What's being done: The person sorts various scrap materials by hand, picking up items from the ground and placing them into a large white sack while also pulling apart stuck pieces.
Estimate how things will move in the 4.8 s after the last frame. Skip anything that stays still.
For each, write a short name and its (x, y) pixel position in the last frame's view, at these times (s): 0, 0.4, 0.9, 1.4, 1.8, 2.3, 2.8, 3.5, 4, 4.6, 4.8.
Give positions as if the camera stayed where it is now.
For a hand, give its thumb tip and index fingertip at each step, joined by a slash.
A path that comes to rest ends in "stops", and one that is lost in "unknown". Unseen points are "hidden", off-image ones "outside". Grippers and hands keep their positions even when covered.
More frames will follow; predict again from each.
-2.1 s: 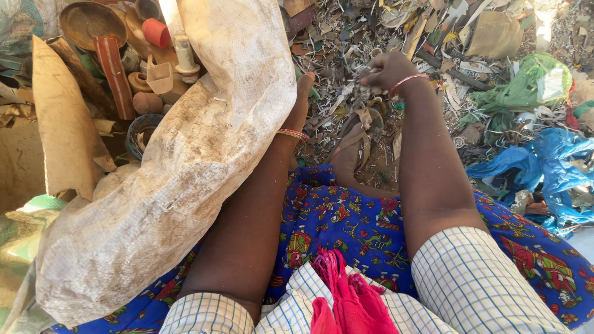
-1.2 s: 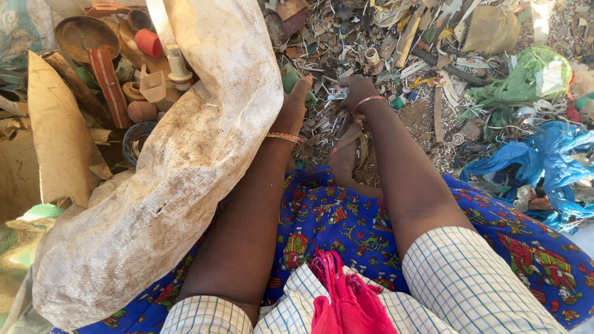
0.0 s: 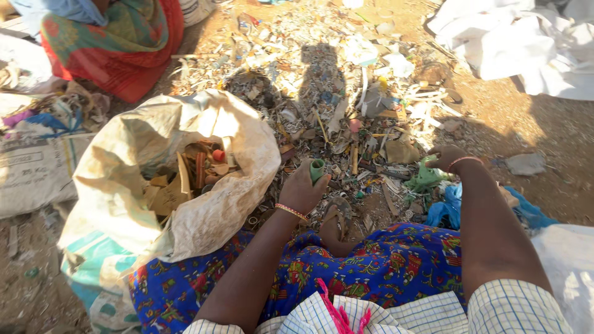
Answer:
green plastic pipe piece: (316, 171) (210, 158) stops
crushed clear bottle with green label: hidden hidden hidden hidden hidden hidden (318, 123) (308, 135) (310, 160) (311, 174) (305, 186)
left hand: (326, 179)/(315, 171) (209, 169)/(174, 158) (333, 213)/(322, 197) (324, 214)/(312, 203) (326, 215)/(312, 204) (323, 211)/(312, 204) (318, 211)/(306, 202) (321, 210)/(309, 202) (319, 211)/(308, 202) (303, 184)/(282, 171) (304, 191)/(285, 184)
right hand: (425, 166)/(428, 150) (358, 218)/(356, 209) (350, 222)/(348, 216) (351, 213)/(347, 206) (346, 136)/(346, 123) (322, 131)/(333, 117) (303, 185)/(295, 173) (317, 155)/(318, 144) (314, 165)/(316, 159) (316, 183)/(310, 178) (312, 196)/(310, 189)

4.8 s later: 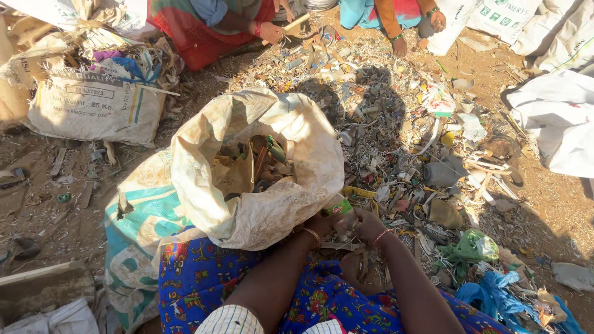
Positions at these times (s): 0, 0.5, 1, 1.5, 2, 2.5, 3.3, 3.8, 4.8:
crushed clear bottle with green label: (342, 212) (327, 210) (361, 214) (347, 213) (348, 219) (357, 219) (239, 148) (219, 157) (219, 157)
yellow plastic container piece: (360, 192) (360, 192) (360, 192) (360, 192) (360, 192) (360, 192) (360, 192) (360, 192) (378, 194)
left hand: (342, 216)/(322, 201) (336, 226)/(319, 198) (359, 237)/(347, 205) (358, 246)/(354, 213) (360, 242)/(337, 220) (369, 245)/(347, 215) (300, 169)/(274, 148) (334, 247)/(323, 231) (346, 242)/(329, 222)
right hand: (349, 225)/(348, 217) (402, 212)/(419, 191) (357, 216)/(360, 196) (337, 214)/(343, 204) (359, 201)/(346, 203) (376, 198)/(357, 201) (412, 208)/(395, 211) (393, 219)/(388, 222) (388, 219)/(391, 213)

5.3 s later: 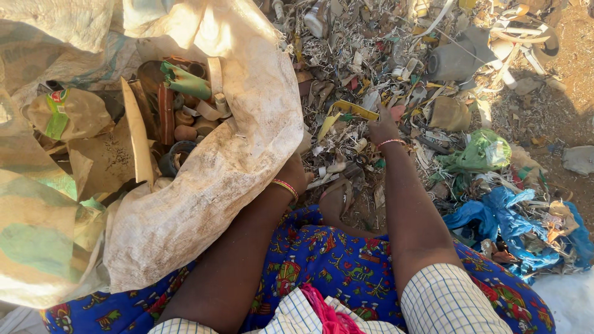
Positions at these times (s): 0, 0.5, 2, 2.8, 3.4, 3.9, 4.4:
large white woven sack: (148, 148) (148, 148) (125, 129) (82, 93) outside outside (58, 173)
yellow plastic container piece: (351, 109) (339, 119) (113, 110) stops
left hand: (315, 175)/(291, 144) (315, 175)/(293, 154) (329, 148)/(322, 121) (197, 98)/(186, 102) unknown
right hand: (369, 116)/(378, 98) (359, 121)/(361, 121) (291, 113)/(278, 90) (376, 172)/(374, 159) (367, 169)/(366, 161) (365, 174)/(363, 164) (365, 172)/(363, 164)

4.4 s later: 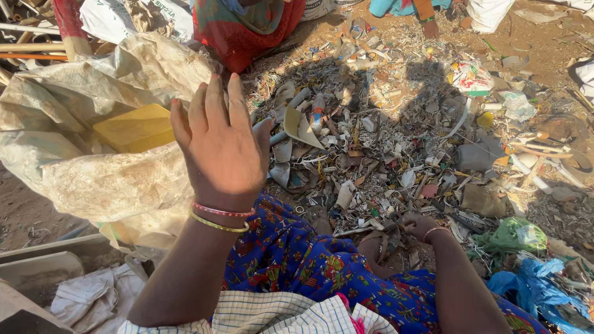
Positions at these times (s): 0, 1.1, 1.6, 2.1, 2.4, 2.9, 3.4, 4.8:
bunch of beige plastic scraps: hidden hidden hidden (389, 201) (370, 193) (365, 197) (361, 200) (366, 176)
left hand: (265, 129)/(236, 87) (351, 189)/(347, 187) (353, 198)/(349, 194) (391, 206)/(390, 195) (371, 190)/(365, 190) (363, 191)/(367, 183) (361, 191)/(366, 189) (364, 177)/(360, 169)
right hand: (401, 230)/(401, 225) (344, 211)/(342, 195) (389, 213)/(388, 193) (401, 199)/(383, 186) (401, 218)/(402, 222) (379, 239)/(377, 221) (400, 193)/(400, 189) (381, 201)/(376, 200)

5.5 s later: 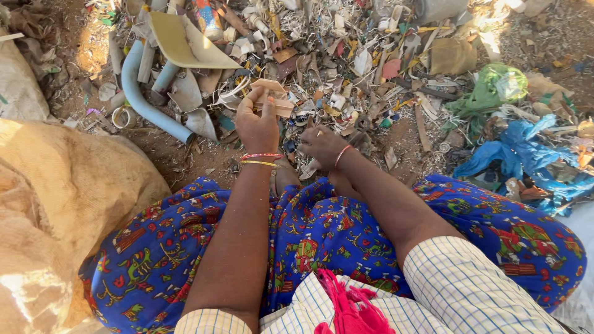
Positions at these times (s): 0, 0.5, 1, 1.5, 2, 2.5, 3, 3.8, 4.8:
bunch of beige plastic scraps: (273, 97) (276, 103) (282, 114) (285, 118) (278, 97) (272, 114) (274, 116) (289, 120) (273, 117)
long beige plastic strip: (332, 122) (340, 94) (344, 105) (333, 74) (275, 88) (262, 112) (265, 116) (277, 113) hidden
curved brown plastic strip: hidden hidden hidden (314, 133) (314, 133) (314, 133) (315, 128) (298, 118) (252, 102)
short whitish pipe piece: hidden hidden (316, 144) (316, 144) (316, 144) (316, 144) (316, 144) (316, 144) (330, 88)
left hand: (269, 98)/(259, 90) (275, 104)/(263, 90) (278, 112)/(265, 98) (278, 120)/(281, 97) (286, 99)/(289, 104) (274, 102)/(279, 92) (276, 105)/(284, 95) (276, 96)/(302, 104) (278, 100)/(285, 100)
right hand: (314, 170)/(304, 150) (338, 113)/(347, 93) (353, 121)/(347, 97) (348, 87)/(328, 86) (298, 118)/(295, 101) (330, 120)/(325, 115) (323, 140)/(328, 131) (303, 94)/(299, 89) (332, 87)/(331, 75)

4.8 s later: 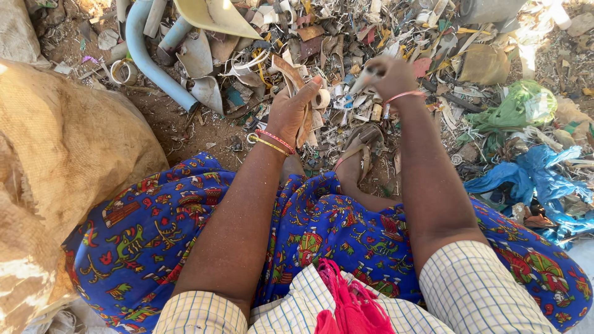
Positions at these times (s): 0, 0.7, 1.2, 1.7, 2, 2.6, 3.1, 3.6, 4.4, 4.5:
bunch of beige plastic scraps: (304, 97) (311, 96) (313, 98) (326, 100) (320, 99) (321, 102) (319, 101) (316, 98) stops
curved brown plastic strip: (291, 76) (293, 73) (294, 75) (309, 74) (303, 73) (309, 74) (304, 73) (299, 71) stops
short whitish pipe piece: (363, 80) (314, 77) (316, 76) (331, 79) (327, 79) (329, 81) (325, 81) (321, 76) stops
grey-brown plastic fragment: hidden hidden (368, 74) (321, 100) hidden hidden hidden hidden hidden hidden
small white plastic fitting: hidden hidden hidden hidden hidden hidden (352, 103) (388, 98) hidden hidden
left hand: (315, 81)/(319, 82) (331, 87)/(331, 84) (321, 80)/(328, 89) (331, 97)/(340, 94) (329, 95)/(338, 93) (331, 95)/(339, 93) (326, 94)/(334, 93) (324, 91)/(330, 89) stops
right hand: (365, 79)/(367, 66) (379, 107)/(392, 116) (381, 66)/(376, 53) (384, 59)/(374, 51) (385, 97)/(387, 83) (364, 118)/(376, 106) (348, 103)/(354, 95) (389, 85)/(380, 79) (342, 116)/(354, 102) (340, 115)/(347, 104)

